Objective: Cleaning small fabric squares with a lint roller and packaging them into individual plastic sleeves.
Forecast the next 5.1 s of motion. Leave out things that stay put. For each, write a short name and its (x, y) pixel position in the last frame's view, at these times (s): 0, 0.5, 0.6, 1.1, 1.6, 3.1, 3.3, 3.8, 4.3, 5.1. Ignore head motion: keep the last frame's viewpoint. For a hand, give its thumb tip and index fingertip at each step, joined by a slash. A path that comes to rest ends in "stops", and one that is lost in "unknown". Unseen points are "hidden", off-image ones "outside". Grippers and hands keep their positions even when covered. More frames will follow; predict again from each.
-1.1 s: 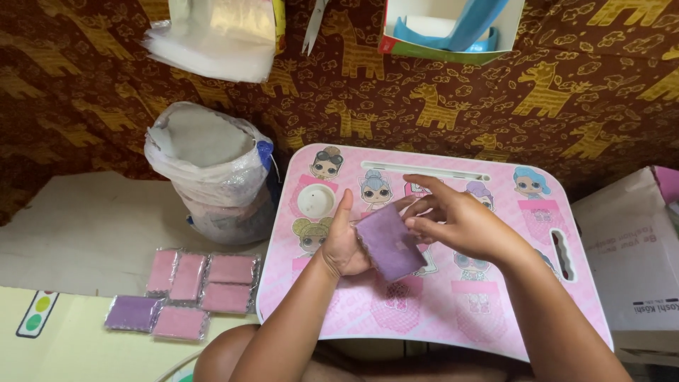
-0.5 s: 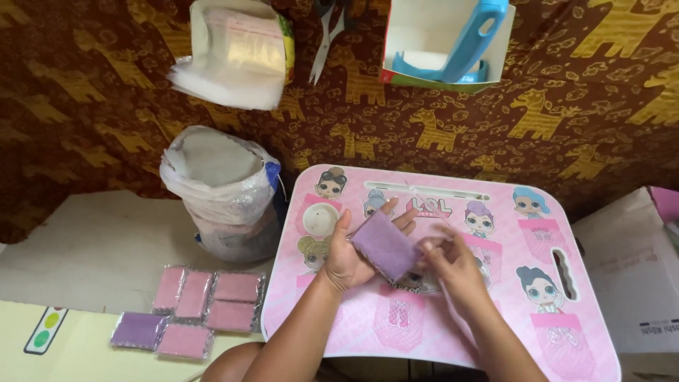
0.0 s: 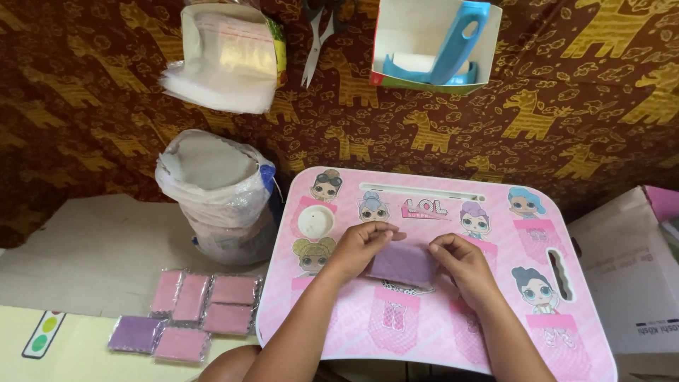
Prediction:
purple fabric square in a clear plastic sleeve: (403, 263) (403, 259) (406, 258) (405, 256) (409, 255) (409, 246) (409, 244) (416, 242) (406, 239) (402, 242)
left hand: (390, 235)/(400, 228) (386, 230)/(399, 229) (388, 231)/(399, 228) (384, 238)/(394, 228) (381, 239)/(393, 234) (387, 228)/(396, 224) (385, 225)/(395, 220) (393, 236)/(394, 230) (375, 216)/(395, 232) (388, 235)/(388, 222)
right hand: (431, 247)/(430, 247) (433, 247)/(433, 247) (438, 243)/(439, 243) (437, 245)/(436, 237) (436, 249)/(436, 248) (439, 247)/(436, 234) (442, 247)/(441, 236) (446, 243)/(444, 231) (430, 254)/(422, 252) (426, 256)/(433, 226)

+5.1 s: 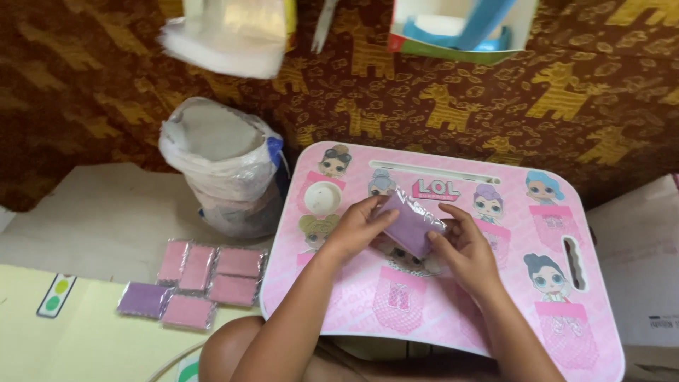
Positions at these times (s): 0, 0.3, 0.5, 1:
purple fabric square in a clear plastic sleeve: (411, 223) (386, 225) (347, 227) (180, 263)
left hand: (397, 215)/(398, 202) (364, 214)/(364, 202) (318, 225)/(325, 215) (147, 275)/(147, 259)
right hand: (435, 238)/(444, 208) (413, 231)/(413, 204) (376, 230)/(374, 199) (211, 258)/(201, 233)

